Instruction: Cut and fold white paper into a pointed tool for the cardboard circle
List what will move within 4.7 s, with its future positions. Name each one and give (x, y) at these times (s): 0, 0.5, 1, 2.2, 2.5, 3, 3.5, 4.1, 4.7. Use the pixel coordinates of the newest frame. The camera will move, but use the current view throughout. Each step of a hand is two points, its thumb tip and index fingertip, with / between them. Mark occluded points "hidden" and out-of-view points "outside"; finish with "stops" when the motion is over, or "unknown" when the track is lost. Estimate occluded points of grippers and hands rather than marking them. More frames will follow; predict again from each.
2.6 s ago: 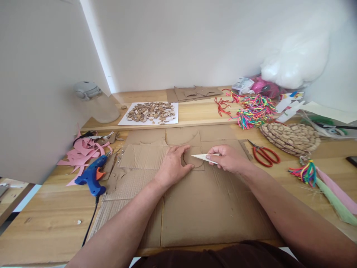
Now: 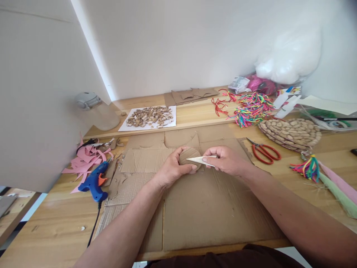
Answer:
left hand: (198, 168)/(194, 152) (199, 170)/(194, 154) (199, 167)/(193, 154) (200, 167)/(194, 158) (201, 165)/(193, 159) (200, 162)/(191, 157) (200, 164)/(191, 157) (179, 144)/(192, 153) (179, 145)/(192, 153)

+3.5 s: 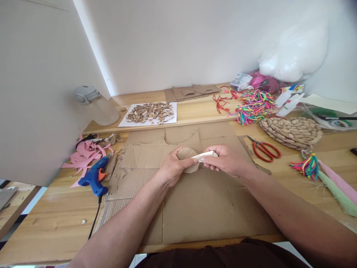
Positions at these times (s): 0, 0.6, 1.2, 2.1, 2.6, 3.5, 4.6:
left hand: (200, 160)/(192, 154) (180, 140)/(192, 149) (179, 141)/(192, 149) (194, 150)/(191, 154) (184, 142)/(194, 152) (200, 159)/(194, 152) (188, 145)/(191, 152)
right hand: (201, 159)/(204, 163) (201, 157)/(204, 162) (202, 157)/(203, 161) (203, 158)/(205, 162) (202, 158)/(204, 161) (204, 159)/(204, 161) (205, 150)/(209, 156)

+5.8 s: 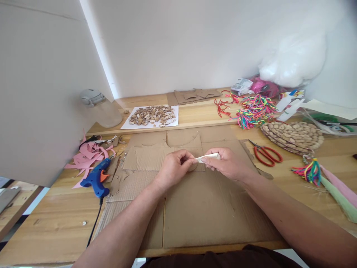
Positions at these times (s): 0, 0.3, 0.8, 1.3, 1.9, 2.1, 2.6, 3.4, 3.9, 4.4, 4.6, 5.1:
left hand: (196, 160)/(193, 164) (199, 163)/(198, 165) (198, 158)/(195, 158) (198, 163)/(198, 167) (195, 164)/(196, 167) (195, 163)/(197, 166) (198, 167)/(202, 159) (194, 166)/(196, 168) stops
right hand: (202, 158)/(206, 165) (201, 161)/(204, 168) (209, 146)/(202, 145) (200, 160)/(204, 166) (200, 161)/(203, 166) (200, 160)/(204, 165) (201, 165)/(201, 168) (199, 164)/(204, 168) (202, 160)/(204, 164) (200, 163)/(203, 168) (200, 162)/(201, 167) (202, 160)/(202, 163)

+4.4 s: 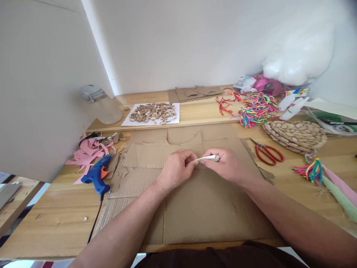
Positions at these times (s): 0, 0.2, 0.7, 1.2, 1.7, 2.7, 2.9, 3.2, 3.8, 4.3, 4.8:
folded white paper cone: (208, 158) (208, 158) (207, 156) (207, 155) (208, 151) (207, 152) (212, 146) (209, 152) (212, 146) (209, 153) (207, 154)
cardboard circle: (191, 162) (191, 162) (191, 162) (191, 162) (191, 162) (192, 156) (191, 154) (194, 156) (192, 153) (194, 156) (195, 157)
left hand: (196, 161)/(196, 165) (195, 161)/(197, 165) (194, 160)/(196, 165) (191, 158)/(192, 163) (190, 151)/(188, 157) (200, 165)/(199, 154) (199, 162)/(196, 150) (201, 165)/(199, 149) (199, 161)/(195, 148) (202, 167)/(199, 155) (202, 169)/(200, 156)
right hand: (201, 161)/(204, 166) (201, 160)/(202, 165) (203, 158)/(203, 161) (204, 158)/(204, 160) (207, 152)/(210, 155) (206, 154)/(207, 155) (212, 150)/(214, 151) (208, 154)/(209, 155) (214, 149)/(216, 151) (206, 155)/(208, 157) (205, 158)/(206, 158)

